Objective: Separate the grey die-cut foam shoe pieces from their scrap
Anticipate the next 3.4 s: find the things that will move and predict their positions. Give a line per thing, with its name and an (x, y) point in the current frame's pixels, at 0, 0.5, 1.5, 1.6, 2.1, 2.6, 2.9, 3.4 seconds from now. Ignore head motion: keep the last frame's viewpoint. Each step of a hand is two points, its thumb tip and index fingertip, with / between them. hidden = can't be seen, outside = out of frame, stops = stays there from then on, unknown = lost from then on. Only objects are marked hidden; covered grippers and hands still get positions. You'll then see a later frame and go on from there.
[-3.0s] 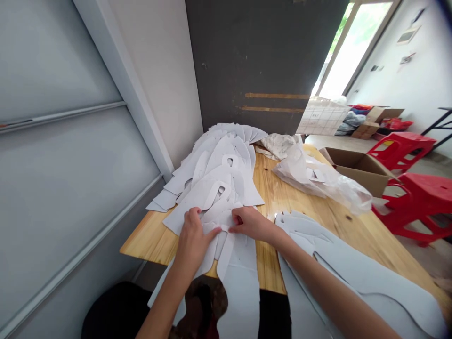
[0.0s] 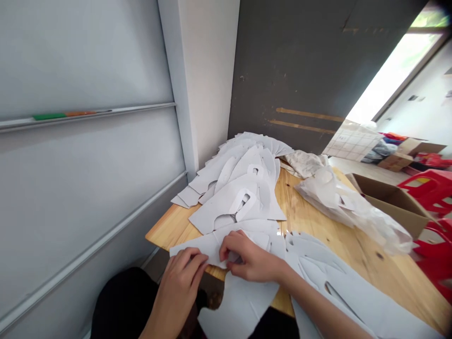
grey foam shoe upper piece: (244, 281) (240, 277) (237, 280) (236, 280) (236, 281) (236, 266) (239, 268) (241, 266)
left hand: (201, 262)/(210, 261) (204, 258)/(210, 258) (215, 261)/(215, 273) (214, 261)/(214, 273) (212, 261)/(211, 271) (208, 255)/(213, 252) (224, 263)/(227, 253) (240, 246)/(227, 250)
right hand: (233, 267)/(224, 263) (230, 260)/(227, 253) (225, 261)/(220, 258) (224, 261)/(220, 259) (223, 262)/(218, 257) (241, 243)/(237, 236) (244, 242)/(240, 238) (252, 251)/(245, 245)

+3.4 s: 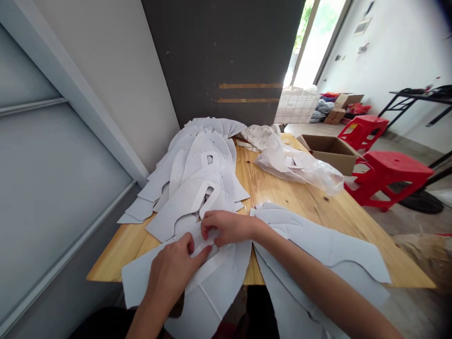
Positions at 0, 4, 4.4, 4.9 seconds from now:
grey foam shoe upper piece: (210, 264) (190, 162) stops
grey foam shoe upper piece: (307, 243) hidden (244, 228) (244, 228)
tan U-shaped backing paper: hidden (257, 184) (263, 187) (231, 200)
right hand: (218, 244)/(208, 242) (267, 178)/(263, 180) (277, 172)/(274, 179) (235, 206)/(231, 198)

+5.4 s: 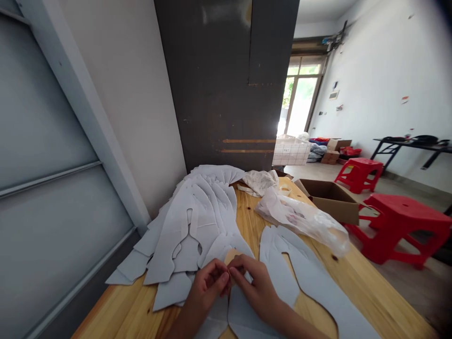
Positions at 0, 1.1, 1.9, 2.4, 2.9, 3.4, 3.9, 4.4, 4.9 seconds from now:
tan U-shaped backing paper: (231, 258) (231, 258) (228, 262) (228, 261) (228, 260) (228, 259) (228, 257) (229, 254) (243, 256)
right hand: (231, 269)/(230, 278) (230, 272)/(230, 280) (230, 274)/(228, 279) (230, 278)/(230, 283) (230, 278)/(231, 283) (230, 280)/(230, 283) (229, 278)/(230, 285) (233, 282)/(232, 287) (250, 249)/(254, 255)

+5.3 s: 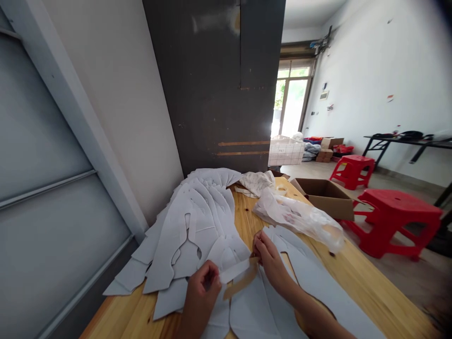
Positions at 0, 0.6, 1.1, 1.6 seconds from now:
white U-shaped adhesive strip: (235, 271) (230, 269) (233, 260) (227, 263)
tan U-shaped backing paper: (244, 278) (248, 277) (250, 279) (263, 238)
left hand: (219, 277)/(216, 283) (211, 272)/(208, 278) (210, 271)/(207, 277) (214, 273)/(212, 279)
right hand: (255, 237)/(257, 249) (250, 252)/(272, 260) (261, 245)/(279, 260) (265, 227)/(270, 242)

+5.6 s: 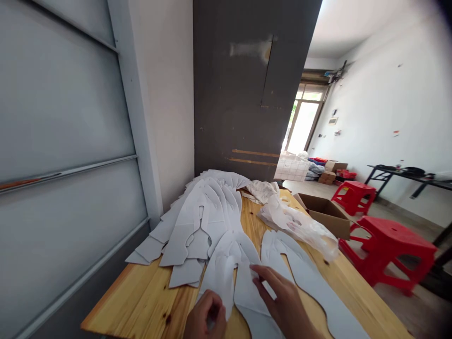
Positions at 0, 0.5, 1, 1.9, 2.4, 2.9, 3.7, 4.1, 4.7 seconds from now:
white U-shaped adhesive strip: (232, 273) (242, 285) (239, 303) (233, 302) (233, 301) (234, 300) (234, 310) (235, 299) (242, 280)
right hand: (256, 279)/(249, 271) (271, 269)/(266, 255) (251, 305)/(257, 308) (243, 325)/(251, 327) (246, 325)/(253, 328) (246, 328)/(253, 329) (242, 326)/(242, 314) (241, 318)/(249, 315) (249, 317)/(252, 307)

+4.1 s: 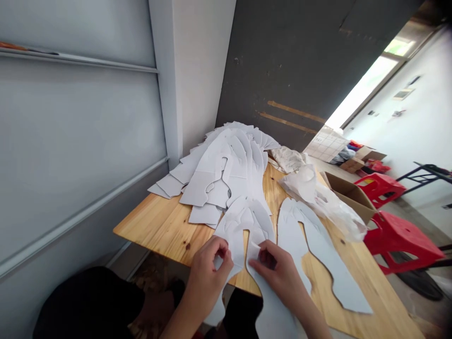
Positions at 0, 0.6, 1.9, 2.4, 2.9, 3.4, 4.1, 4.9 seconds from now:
white U-shaped adhesive strip: (250, 247) (263, 235) (252, 249) (252, 239) (248, 240) (250, 241) (253, 237) (247, 243)
left hand: (227, 250)/(228, 261) (226, 250)/(228, 259) (253, 236)/(250, 241) (247, 231)/(242, 240) (240, 229)/(236, 235) (241, 229)/(236, 236) (242, 228)/(237, 237) (239, 231)/(237, 237)
right hand: (251, 261)/(259, 261) (267, 266)/(269, 258) (261, 279)/(257, 284) (253, 265)/(255, 263) (256, 272)/(259, 270) (253, 271)/(258, 277) (253, 275)/(259, 282) (255, 272)/(258, 275)

